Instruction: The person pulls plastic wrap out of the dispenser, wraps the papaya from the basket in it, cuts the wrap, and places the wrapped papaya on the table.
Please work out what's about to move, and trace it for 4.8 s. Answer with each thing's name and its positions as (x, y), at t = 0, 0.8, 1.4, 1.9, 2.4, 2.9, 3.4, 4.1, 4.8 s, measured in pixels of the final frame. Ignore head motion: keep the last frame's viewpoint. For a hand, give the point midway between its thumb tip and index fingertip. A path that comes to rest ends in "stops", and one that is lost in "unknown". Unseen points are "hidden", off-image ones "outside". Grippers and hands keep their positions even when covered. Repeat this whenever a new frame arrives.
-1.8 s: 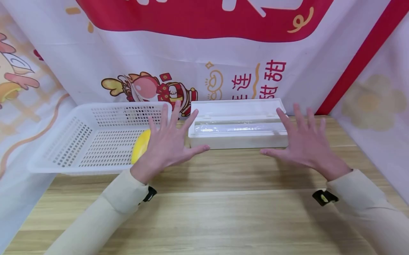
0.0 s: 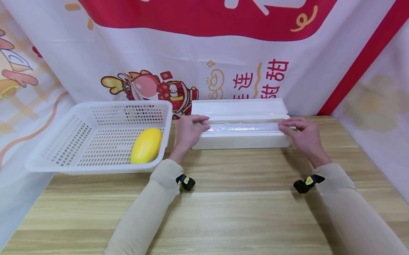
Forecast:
clear plastic wrap sheet: (243, 128) (243, 127) (244, 126) (244, 124) (245, 122) (247, 119) (249, 114) (251, 104) (252, 96)
left hand: (207, 122) (204, 123) (205, 120) (203, 119) (204, 113) (205, 106) (204, 96) (202, 80) (201, 69)
right hand: (277, 123) (280, 121) (282, 118) (284, 114) (286, 109) (290, 104) (295, 95) (302, 80) (307, 67)

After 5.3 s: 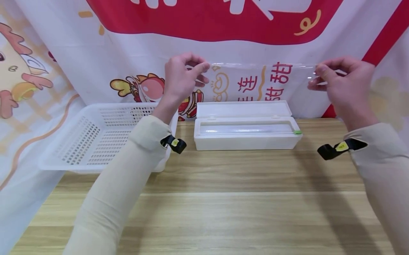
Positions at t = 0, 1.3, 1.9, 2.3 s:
clear plastic wrap sheet: (256, 94) (259, 86) (259, 83) (258, 80)
left hand: (205, 64) (206, 53) (205, 46) (203, 38)
right hand: (313, 63) (319, 49) (321, 41) (325, 33)

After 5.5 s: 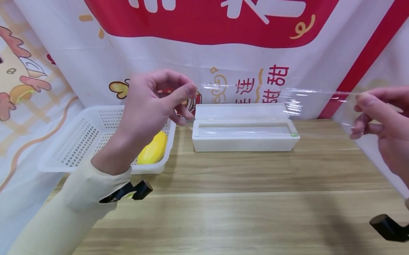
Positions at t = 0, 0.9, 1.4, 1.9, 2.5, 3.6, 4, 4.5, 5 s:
clear plastic wrap sheet: (263, 108) (258, 169) (253, 181) (250, 188) (252, 192) stops
left hand: (193, 89) (200, 163) (203, 195) (199, 226) (199, 245) (197, 233) (199, 220) (200, 202) (199, 193)
right hand: (354, 100) (325, 166) (308, 191) (307, 227) (304, 243) (298, 247) stops

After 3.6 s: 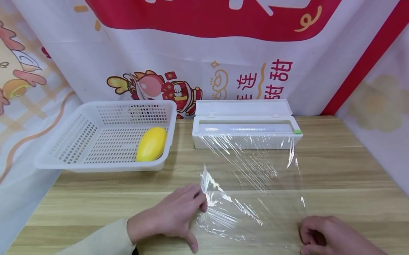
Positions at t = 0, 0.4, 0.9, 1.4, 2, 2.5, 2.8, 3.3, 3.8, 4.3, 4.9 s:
left hand: (197, 232) (200, 219) (201, 200) (200, 192) (167, 126) (144, 121) (145, 130) (149, 134) (150, 133) (151, 132) (150, 127)

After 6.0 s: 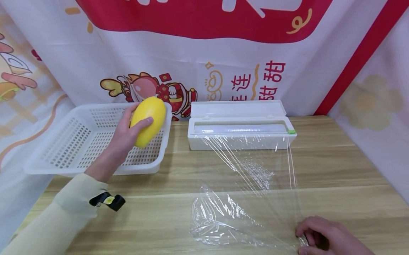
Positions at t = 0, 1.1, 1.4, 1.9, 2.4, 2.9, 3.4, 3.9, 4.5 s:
yellow papaya: (148, 122) (245, 161) (249, 172) (248, 179) (247, 181) stops
left hand: (145, 109) (246, 159) (251, 171) (250, 179) (248, 181) (250, 183) (249, 180) (209, 226) (192, 238)

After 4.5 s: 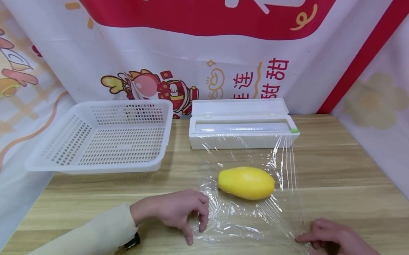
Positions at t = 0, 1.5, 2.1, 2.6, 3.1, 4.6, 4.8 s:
yellow papaya: (246, 183) (246, 183) (248, 177) (248, 171) stops
clear plastic wrap sheet: (248, 193) (251, 177) (250, 170) (248, 165) stops
left hand: (193, 237) (201, 188) (206, 162) (204, 160) (210, 163) (210, 171) (210, 171)
right hand: (299, 247) (307, 208) (296, 174) (285, 165) (282, 165) (274, 175) (273, 175)

